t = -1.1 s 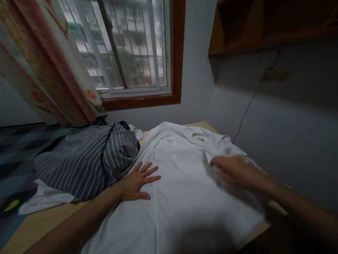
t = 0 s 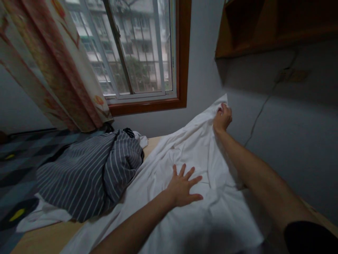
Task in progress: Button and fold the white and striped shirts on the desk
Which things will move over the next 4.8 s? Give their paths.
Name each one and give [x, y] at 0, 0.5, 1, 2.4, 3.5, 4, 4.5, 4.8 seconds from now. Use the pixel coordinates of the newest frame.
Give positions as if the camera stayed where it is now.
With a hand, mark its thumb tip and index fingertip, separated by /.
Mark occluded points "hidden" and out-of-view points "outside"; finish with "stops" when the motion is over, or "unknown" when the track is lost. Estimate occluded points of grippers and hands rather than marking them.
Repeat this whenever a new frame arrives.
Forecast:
white button-up shirt: [187, 180] [193, 187] [192, 204] [185, 213] [203, 198] stops
left hand: [201, 199]/[201, 177] [210, 205]/[203, 200] outside [106, 193]/[107, 191] [162, 143]/[164, 135] [189, 161]/[183, 153] [147, 108]/[148, 106] [153, 163]/[150, 160]
right hand: [211, 118]/[212, 112] [215, 147]/[216, 140] [247, 158]/[242, 158] [200, 190]/[195, 175] [203, 171]/[195, 164] [198, 169]/[199, 157] [201, 174]/[200, 163] [208, 173]/[202, 166]

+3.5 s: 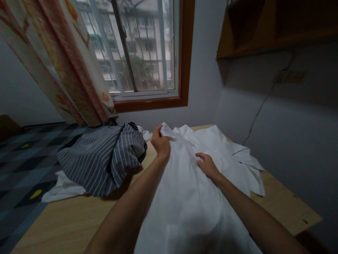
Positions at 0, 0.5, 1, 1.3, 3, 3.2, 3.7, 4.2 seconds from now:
white button-up shirt: [198, 183] [199, 185] [198, 183] [198, 185] [190, 181] [190, 181] [187, 178] [186, 177]
left hand: [163, 135]/[165, 129] [187, 153]/[181, 146] [150, 103]/[151, 101] [155, 153]/[152, 151] unknown
right hand: [199, 162]/[192, 156] [195, 160]/[196, 150] [198, 165]/[198, 155] [204, 164]/[199, 158] [219, 139]/[220, 140] [216, 139]/[216, 137] [181, 147]/[181, 141] [180, 139]/[180, 140]

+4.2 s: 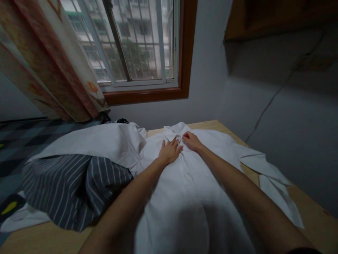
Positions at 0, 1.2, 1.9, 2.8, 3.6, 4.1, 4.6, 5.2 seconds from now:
white button-up shirt: [190, 183] [190, 178] [191, 181] [193, 184] [195, 191] [194, 185] [193, 183] [191, 188]
left hand: [182, 146]/[179, 137] [190, 171]/[189, 161] [177, 148]/[172, 142] [172, 136]/[173, 126] [172, 133]/[161, 140] [159, 119]/[155, 121] [181, 138]/[179, 137] unknown
right hand: [182, 139]/[182, 139] [186, 129]/[181, 125] [197, 134]/[195, 133] [197, 136]/[199, 130] [203, 134]/[207, 143] [208, 121]/[203, 121] [188, 135]/[186, 128] [201, 170]/[201, 156]

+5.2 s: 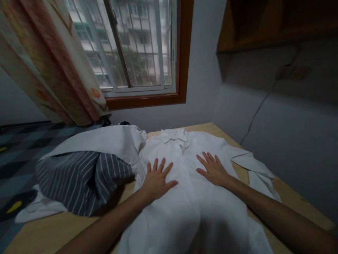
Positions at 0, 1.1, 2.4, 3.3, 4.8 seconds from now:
white button-up shirt: [187, 185] [184, 197] [183, 189] [181, 182] [182, 182]
right hand: [196, 168]/[197, 155] [231, 230]/[232, 233] [173, 141]/[173, 141] [180, 142]/[179, 143] [178, 139]/[177, 140]

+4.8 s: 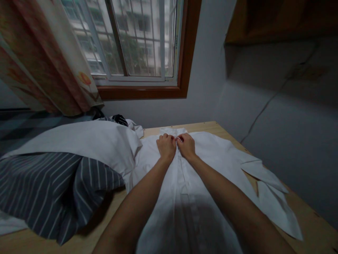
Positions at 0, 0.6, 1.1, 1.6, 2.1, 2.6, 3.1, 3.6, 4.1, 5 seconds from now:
white button-up shirt: [182, 187] [182, 185] [182, 186] [183, 187] [183, 187] [183, 187] [183, 185] [182, 183] [179, 178] [183, 182]
right hand: [179, 139]/[178, 140] [179, 139]/[178, 140] [179, 140]/[177, 141] [179, 140]/[178, 140] [179, 141]/[177, 143] [179, 139]/[178, 142] [182, 138]/[181, 139] [187, 139]/[187, 140] [184, 128]/[187, 130] [181, 148]/[180, 140]

